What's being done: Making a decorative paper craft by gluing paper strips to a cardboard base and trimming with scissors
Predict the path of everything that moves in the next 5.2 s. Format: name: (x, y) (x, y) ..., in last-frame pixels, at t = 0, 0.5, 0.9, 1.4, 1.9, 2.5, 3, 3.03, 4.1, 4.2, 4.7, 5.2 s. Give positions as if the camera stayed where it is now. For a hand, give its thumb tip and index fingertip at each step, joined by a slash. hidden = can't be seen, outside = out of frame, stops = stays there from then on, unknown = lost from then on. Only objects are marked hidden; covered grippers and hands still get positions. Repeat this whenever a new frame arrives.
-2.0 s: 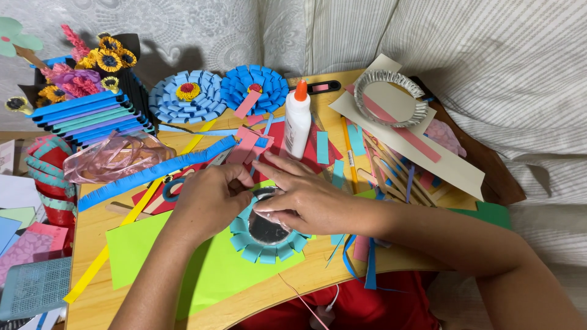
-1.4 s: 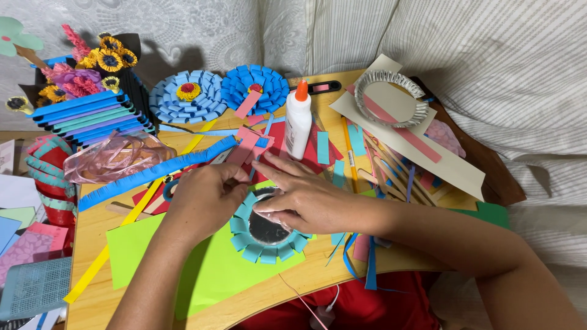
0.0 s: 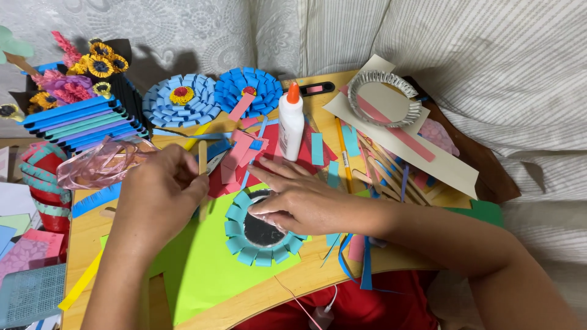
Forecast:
wooden craft stick: (203, 174) (232, 183) (224, 176) (236, 181) (236, 181) (237, 180) (238, 181) (238, 181) (198, 192) hidden hidden hidden
left hand: (203, 185)/(195, 177) (227, 195)/(221, 194) (227, 186)/(221, 192) (233, 190)/(231, 194) (235, 190)/(231, 193) (237, 189)/(235, 193) (237, 192)/(233, 193) (237, 192)/(233, 193) (210, 169)/(200, 195) (211, 177)/(206, 190) (246, 230)/(221, 205) (245, 234)/(220, 199)
right hand: (271, 219)/(252, 215) (265, 218)/(252, 216) (265, 218)/(250, 216) (265, 219)/(250, 214) (268, 216)/(260, 211) (271, 223)/(266, 195) (270, 215)/(263, 214) (269, 215)/(263, 214) (277, 190)/(256, 186) (282, 189)/(260, 183) (285, 189)/(269, 177) (280, 191)/(267, 177)

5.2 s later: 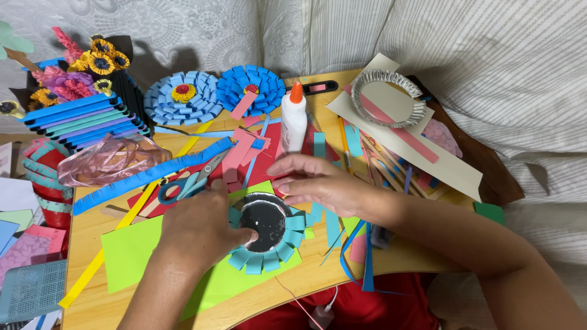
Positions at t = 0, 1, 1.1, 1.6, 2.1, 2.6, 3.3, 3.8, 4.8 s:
round cardboard base with teal paper loops: (263, 230) (278, 207) (280, 205) (280, 197) (278, 189) (280, 183) (279, 188) (278, 192) (277, 213)
wooden craft stick: hidden (254, 190) (258, 191) (229, 185) (195, 178) (206, 179) (209, 180) (192, 173) (179, 127)
left hand: (247, 233)/(222, 197) (260, 214)/(252, 154) (262, 212)/(258, 152) (155, 156)/(181, 159) (223, 161)/(228, 174) (234, 164)/(245, 172) (236, 165)/(248, 174) (210, 155)/(233, 160) (187, 135)/(180, 125)
right hand: (282, 190)/(270, 175) (279, 215)/(266, 169) (280, 213)/(269, 177) (285, 193)/(276, 168) (288, 188)/(288, 165) (293, 184)/(294, 156) (291, 188)/(290, 158) (287, 191)/(302, 178) (283, 208)/(263, 169)

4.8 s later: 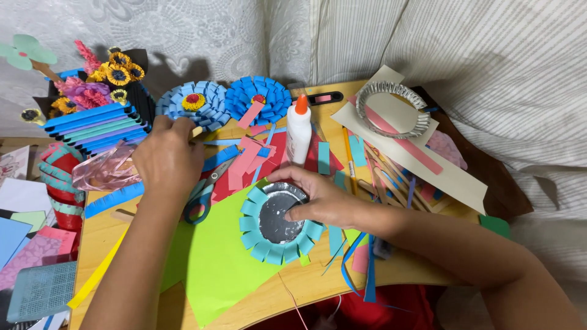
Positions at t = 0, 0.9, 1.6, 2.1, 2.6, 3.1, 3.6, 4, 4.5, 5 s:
wooden craft stick: (188, 135) (161, 143) (141, 128) (147, 136) (166, 159) (164, 178) (162, 202) (146, 217) (167, 185) (186, 182)
light blue paper flower: (194, 105) (194, 111) (201, 134) (204, 134) (211, 144) (225, 151) (207, 140) (223, 150) (203, 146) (202, 147)
left hand: (195, 142)/(189, 133) (179, 131)/(180, 133) (170, 126)/(161, 123) (185, 145)/(174, 117) (195, 156)/(187, 151) (199, 175)/(203, 170) (203, 170)/(202, 175) (223, 201)/(219, 202) (205, 180)/(199, 168) (174, 165)/(190, 159)
right hand: (287, 216)/(268, 177) (286, 216)/(267, 177) (286, 219)/(268, 180) (287, 220)/(268, 181) (286, 219)/(268, 181) (286, 221)/(268, 182) (287, 220)/(268, 182) (287, 219)/(276, 191) (289, 215)/(268, 178) (294, 222)/(275, 174)

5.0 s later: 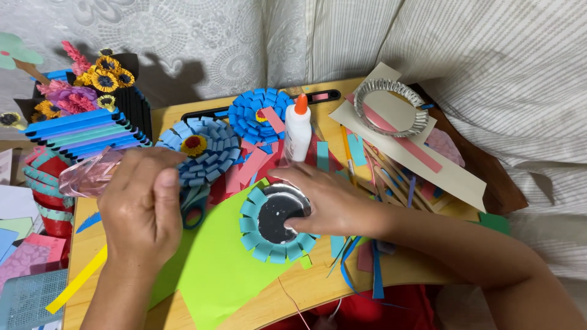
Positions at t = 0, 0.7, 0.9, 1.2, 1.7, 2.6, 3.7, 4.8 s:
wooden craft stick: (178, 187) (212, 182) (216, 187) (226, 194) (224, 195) (237, 198) (201, 185) hidden
left hand: (165, 171)/(182, 163) (224, 159)/(227, 189) (228, 160)/(222, 190) (238, 165)/(230, 201) (236, 169)/(227, 199) (250, 175)/(240, 199) (219, 174)/(208, 203) (265, 229)/(238, 182)
right hand: (291, 225)/(271, 175) (272, 284)/(264, 237) (270, 265)/(270, 238) (267, 258)/(259, 232) (271, 253)/(261, 224) (292, 220)/(275, 223) (301, 196)/(284, 191) (284, 218)/(266, 159)

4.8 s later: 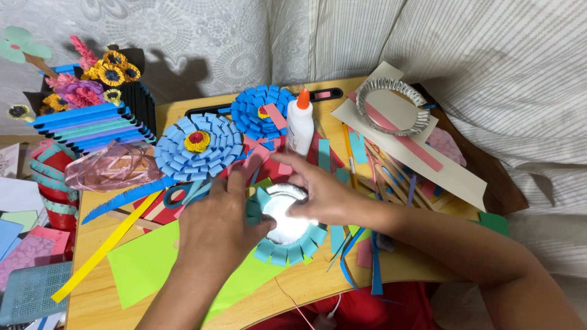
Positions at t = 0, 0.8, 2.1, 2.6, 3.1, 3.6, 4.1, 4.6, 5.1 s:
round cardboard base with teal paper loops: (285, 221) (289, 203) (297, 194) (287, 197) (278, 191) (371, 123) (347, 141) (335, 161) (338, 160)
blue-handled scissors: (194, 190) (194, 190) (194, 190) (194, 190) (194, 190) (196, 190) (197, 191) (196, 194) (195, 209)
left hand: (269, 225)/(243, 178) (223, 181)/(228, 193) (215, 169)/(222, 160) (275, 213)/(257, 148) (273, 209)/(247, 137) (220, 166)/(201, 127) (188, 205)/(183, 205) (185, 214)/(181, 198) (177, 237)/(181, 209)
right hand: (288, 215)/(270, 156) (299, 193)/(282, 154) (321, 202)/(310, 212) (310, 202)/(294, 212) (306, 218)/(296, 119) (372, 146)/(365, 103) (352, 156)/(360, 114) (342, 174)/(347, 127) (345, 172)/(345, 133)

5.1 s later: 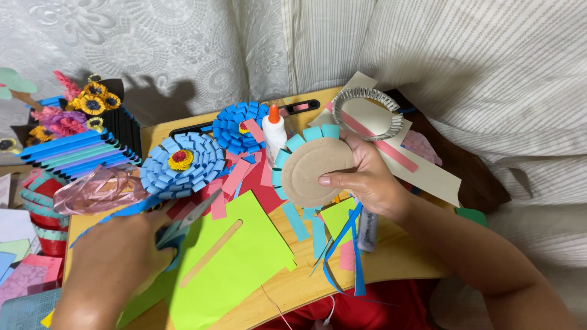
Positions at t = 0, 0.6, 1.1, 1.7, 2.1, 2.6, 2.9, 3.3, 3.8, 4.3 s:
round cardboard base with teal paper loops: (314, 169) (316, 162) stops
blue-handled scissors: (182, 225) (210, 191) (249, 190) (254, 193) (260, 191) stops
left hand: (165, 254)/(168, 227) (191, 230)/(196, 182) (228, 223)/(232, 171) (232, 227)/(238, 179) (240, 227)/(245, 182) (241, 227)/(246, 182) (242, 225)/(247, 181) (243, 226)/(247, 181) (245, 222)/(248, 180) (248, 222)/(249, 179)

